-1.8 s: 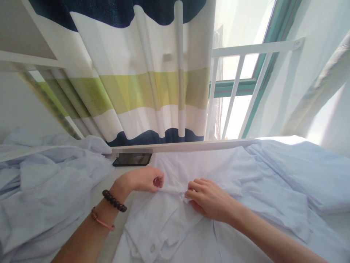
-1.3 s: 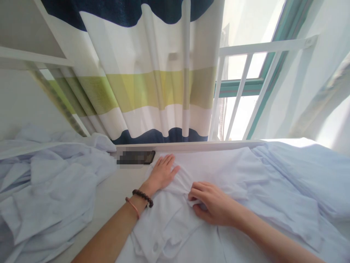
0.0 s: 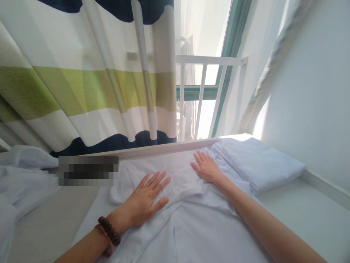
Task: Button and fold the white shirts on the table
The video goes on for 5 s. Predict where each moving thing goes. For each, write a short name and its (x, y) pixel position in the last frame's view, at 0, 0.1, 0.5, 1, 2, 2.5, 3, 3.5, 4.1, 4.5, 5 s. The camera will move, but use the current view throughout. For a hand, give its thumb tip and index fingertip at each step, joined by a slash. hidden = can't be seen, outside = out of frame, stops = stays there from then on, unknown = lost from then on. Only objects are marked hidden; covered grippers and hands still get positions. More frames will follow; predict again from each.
left hand: (166, 199)/(171, 179) (164, 203)/(170, 182) (168, 193)/(168, 186) (211, 182)/(209, 179) (206, 157)/(209, 159) (214, 166)/(209, 152) (219, 173)/(207, 152) (218, 173)/(208, 152) (218, 171)/(210, 153) (213, 169)/(208, 157) (201, 202)/(202, 181)
right hand: (192, 164)/(195, 154) (191, 165)/(194, 155) (207, 157)/(202, 154) (214, 166)/(216, 169) (221, 175)/(224, 176) (222, 175)/(224, 178) (222, 166)/(215, 162) (221, 168)/(213, 161) (218, 169)/(212, 157) (219, 169)/(216, 166) (215, 183)/(225, 187)

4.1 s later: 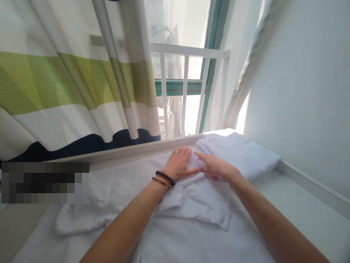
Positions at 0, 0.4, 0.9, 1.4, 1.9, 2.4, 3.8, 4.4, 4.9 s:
white button-up shirt: (149, 218) (147, 218) (148, 221) (147, 222) (141, 229) (141, 235) (139, 234) (143, 231) (146, 228)
left hand: (200, 171)/(192, 151) (194, 169)/(191, 156) (179, 207)/(182, 183) (117, 234)/(135, 226) (97, 235)/(112, 232) (113, 239)/(113, 231) (137, 226)/(143, 227) (135, 226)/(142, 219) (113, 196)/(111, 179)
right hand: (200, 169)/(194, 156) (200, 168)/(198, 166) (196, 185)/(205, 188) (187, 196)/(184, 192) (181, 202)/(177, 206) (179, 212)/(177, 209) (168, 207)/(170, 209) (168, 218)/(179, 215) (177, 181)/(176, 168)

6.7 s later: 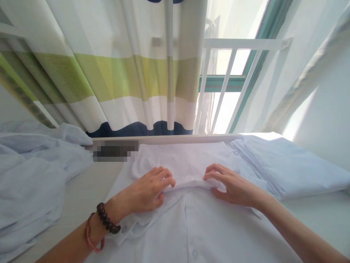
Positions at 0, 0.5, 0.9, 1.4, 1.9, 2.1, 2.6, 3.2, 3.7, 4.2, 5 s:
white button-up shirt: (186, 195) (187, 196) (187, 197) (186, 196) (185, 193) (186, 192) (187, 196) (188, 196) (188, 195) (191, 198) (195, 200)
left hand: (160, 194)/(172, 190) (161, 181)/(168, 185) (160, 195)/(168, 199) (174, 155)/(173, 150) (166, 158)/(160, 149) (167, 159)/(159, 149) (169, 158)/(161, 151) (163, 159)/(157, 149) (163, 159)/(158, 149) (179, 193)/(186, 176) (180, 208)/(189, 190)
right hand: (216, 192)/(205, 185) (215, 183)/(207, 184) (215, 195)/(208, 198) (200, 153)/(203, 147) (217, 149)/(220, 144) (217, 150)/(220, 144) (211, 151)/(217, 144) (206, 151)/(210, 145) (212, 153)/(214, 147) (219, 180)/(215, 167) (243, 209)/(247, 208)

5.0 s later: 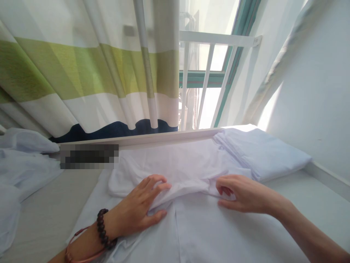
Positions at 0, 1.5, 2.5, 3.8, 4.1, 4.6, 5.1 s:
left hand: (162, 209)/(171, 190) (162, 200)/(168, 200) (163, 191)/(162, 193) (162, 189)/(160, 193) (162, 189)/(159, 193) (162, 193)/(158, 190) (160, 203)/(162, 197)
right hand: (223, 200)/(227, 199) (226, 203)/(231, 207) (204, 186)/(205, 192) (200, 183)/(202, 189) (197, 190)/(201, 189) (199, 187)/(202, 189) (200, 185)/(203, 189)

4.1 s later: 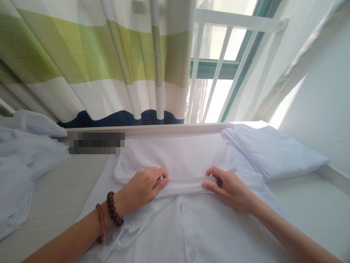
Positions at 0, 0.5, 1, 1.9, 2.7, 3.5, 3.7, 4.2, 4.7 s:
left hand: (168, 179)/(165, 183) (167, 183)/(164, 180) (166, 192)/(167, 187) (169, 197)/(185, 190) (166, 197)/(180, 196) (168, 191)/(175, 191) (165, 185)/(171, 178) (163, 182)/(171, 187) (163, 193)/(168, 185)
right hand: (204, 183)/(207, 182) (205, 180)/(208, 182) (206, 179)/(209, 182) (204, 200)/(188, 193) (207, 181)/(202, 179) (208, 176)/(201, 176) (207, 176)/(202, 177) (211, 177)/(203, 184) (205, 185)/(204, 187)

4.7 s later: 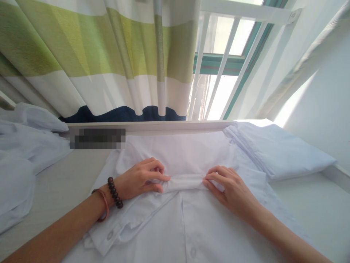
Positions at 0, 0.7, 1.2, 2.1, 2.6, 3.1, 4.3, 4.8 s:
white button-up shirt: (183, 190) (182, 190) (179, 184) (179, 182) (180, 182) (180, 186) (178, 181) (180, 181)
left hand: (164, 190)/(169, 181) (162, 187)/(172, 175) (165, 153)/(164, 142) (146, 175)/(157, 173) (145, 174)/(153, 178) (147, 194)/(157, 193) (154, 145)/(148, 135) (151, 144)/(146, 136)
right hand: (207, 182)/(206, 185) (213, 190)/(206, 187) (197, 146)/(200, 136) (212, 180)/(214, 177) (217, 176)/(220, 180) (218, 195)/(223, 194) (196, 138)/(199, 132) (202, 135)/(201, 134)

